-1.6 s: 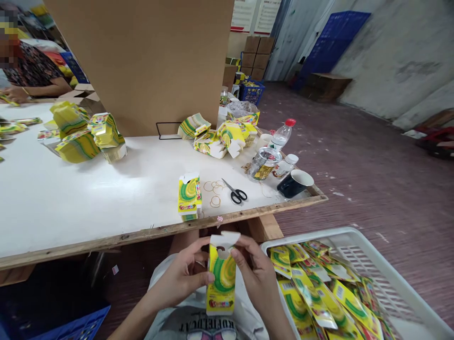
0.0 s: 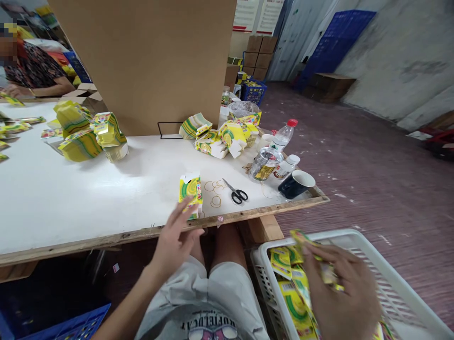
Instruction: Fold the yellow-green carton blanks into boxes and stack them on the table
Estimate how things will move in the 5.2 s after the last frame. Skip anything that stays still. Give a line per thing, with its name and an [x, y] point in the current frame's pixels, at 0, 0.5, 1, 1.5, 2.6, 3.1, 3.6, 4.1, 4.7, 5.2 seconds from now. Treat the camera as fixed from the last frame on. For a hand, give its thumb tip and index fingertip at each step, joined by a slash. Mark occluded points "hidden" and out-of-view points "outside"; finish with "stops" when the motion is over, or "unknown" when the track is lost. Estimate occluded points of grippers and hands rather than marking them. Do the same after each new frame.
yellow-green carton: [190, 191] [196, 204] [245, 239] [219, 241] [215, 252] [219, 278] [221, 268] [219, 266] [220, 268] [222, 254]
left hand: [199, 228]/[199, 206] [178, 226]/[191, 218] [213, 270]/[229, 264] [217, 253]/[219, 257] [213, 243]/[220, 245] [215, 278]/[215, 255] [218, 264]/[220, 245] [217, 262]/[219, 238] [216, 262]/[221, 243] [216, 255]/[222, 248]
right hand: [301, 250]/[300, 247] [239, 236]/[226, 232] [242, 246]/[232, 246] [220, 249]/[236, 232] [224, 248]/[220, 256] [231, 253]/[227, 262] [239, 249]/[227, 244] [224, 253]/[226, 241] [231, 246]/[225, 242] [232, 252]/[229, 251]

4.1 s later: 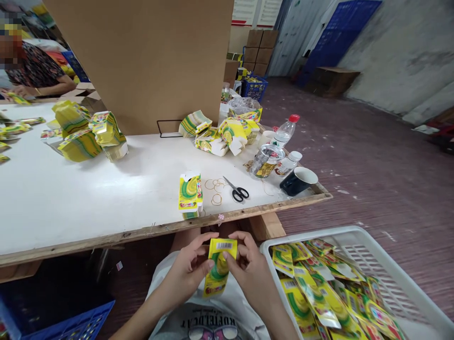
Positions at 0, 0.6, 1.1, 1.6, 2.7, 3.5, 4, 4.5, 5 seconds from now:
yellow-green carton: [220, 265] [221, 267] [222, 253] [317, 265] hidden hidden hidden hidden hidden
yellow-green carton: [189, 191] [189, 191] [189, 191] [190, 192] [213, 247] [211, 254] [219, 250] [221, 262] [220, 258]
left hand: [217, 261]/[220, 236] [217, 261]/[222, 241] [217, 254]/[223, 247] [197, 220]/[194, 197] [216, 252]/[223, 240] [213, 242]/[218, 250] [217, 258]/[214, 226] [222, 267]/[218, 229] [222, 259]/[222, 234]
right hand: [225, 251]/[227, 240] [232, 244]/[226, 240] [233, 251]/[230, 250] [312, 247]/[313, 243] [225, 252]/[223, 230] [226, 250]/[227, 239] [233, 248]/[232, 229] [237, 242]/[237, 228] [228, 246]/[228, 234]

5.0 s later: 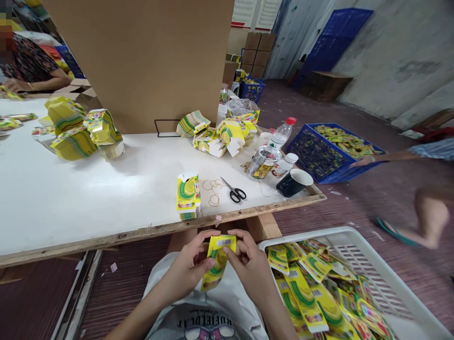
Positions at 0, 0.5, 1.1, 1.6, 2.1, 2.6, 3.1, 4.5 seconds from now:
yellow-green carton: [218, 260] [305, 258] hidden hidden hidden hidden hidden hidden
yellow-green carton: [187, 190] [187, 190] [205, 212] [215, 232] [216, 251] [212, 250] [210, 248] [216, 271]
left hand: [219, 260]/[220, 234] [201, 224]/[198, 200] [181, 230]/[196, 219] [215, 242]/[223, 233] [212, 246]/[221, 262] [211, 246]/[221, 251] [211, 240]/[219, 242] [216, 274]/[213, 241]
right hand: [225, 247]/[225, 235] [285, 249]/[291, 242] [232, 233]/[219, 231] [226, 243]/[232, 229] [223, 252]/[221, 245] [223, 250]/[222, 237] [224, 246]/[237, 220] [230, 250]/[225, 257]

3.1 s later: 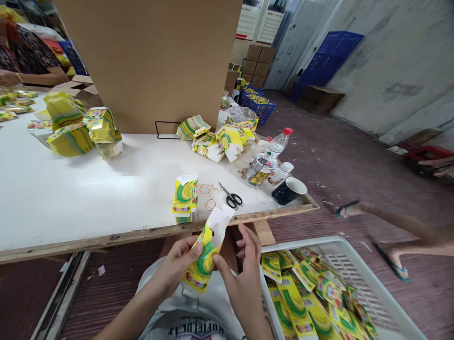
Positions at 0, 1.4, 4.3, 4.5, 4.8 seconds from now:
yellow-green carton: [206, 253] [212, 276] hidden hidden hidden
yellow-green carton: [184, 195] [184, 195] [214, 251] [206, 259] [198, 257]
left hand: [207, 245]/[215, 247] [211, 280]/[209, 246] [210, 257]/[219, 255] [201, 258]/[218, 268] [200, 250]/[212, 254]
right hand: [220, 251]/[234, 225] [226, 255]/[220, 262] unknown

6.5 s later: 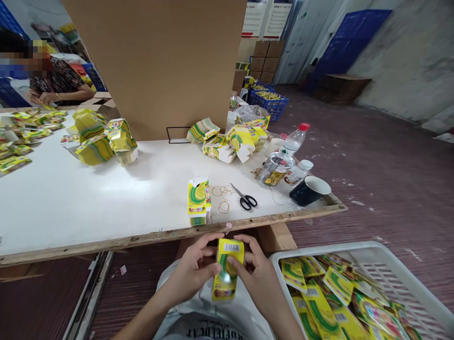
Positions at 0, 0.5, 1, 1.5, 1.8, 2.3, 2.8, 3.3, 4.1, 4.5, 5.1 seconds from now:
yellow-green carton: [228, 269] [228, 264] [295, 269] hidden hidden hidden hidden hidden hidden hidden hidden
yellow-green carton: [199, 195] [199, 195] [199, 195] [199, 198] [198, 199] [238, 234] [230, 244] [221, 269] [223, 253] [226, 277] [225, 276]
left hand: [226, 266]/[226, 237] [227, 258]/[231, 246] [211, 235]/[213, 216] [189, 218]/[199, 211] [187, 215]/[198, 213] [224, 262]/[226, 233] [227, 258]/[234, 260] [218, 257]/[224, 261] [222, 254]/[215, 221] [230, 277]/[230, 264] [227, 266]/[229, 245]
right hand: [230, 254]/[233, 239] [239, 253]/[235, 248] [293, 261]/[287, 254] [231, 250]/[224, 250] [225, 251]/[219, 250] [239, 248]/[234, 246] [236, 256]/[237, 233] [229, 265]/[226, 260] [241, 255]/[241, 234] [239, 257]/[234, 268] [241, 256]/[230, 247]

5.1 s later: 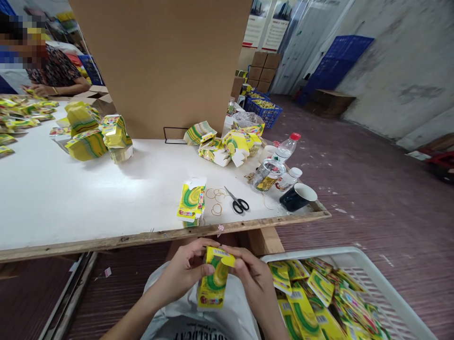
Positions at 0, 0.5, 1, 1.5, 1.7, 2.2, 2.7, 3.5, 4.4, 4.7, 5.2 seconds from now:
yellow-green carton: [215, 277] [217, 278] [302, 267] hidden hidden hidden hidden hidden hidden hidden hidden
yellow-green carton: [192, 199] [192, 199] [192, 199] [203, 213] [229, 233] [216, 253] [211, 267] [221, 254] [220, 283] [219, 272] [227, 278]
left hand: [218, 268]/[221, 246] [220, 266]/[223, 244] [201, 230]/[200, 208] [186, 233]/[199, 224] [216, 276]/[222, 251] [221, 259]/[225, 261] [210, 260]/[218, 268] [218, 256]/[213, 229] [224, 278]/[225, 242] [221, 270]/[225, 245] [231, 274]/[231, 246]
right hand: [232, 257]/[222, 248] [221, 257]/[222, 248] [281, 255]/[282, 246] [236, 247]/[226, 242] [234, 249]/[228, 248] [226, 263]/[222, 242] [222, 263]/[217, 260] [233, 254]/[235, 241] [239, 255]/[231, 244] [227, 257]/[226, 245] [235, 254]/[230, 246]

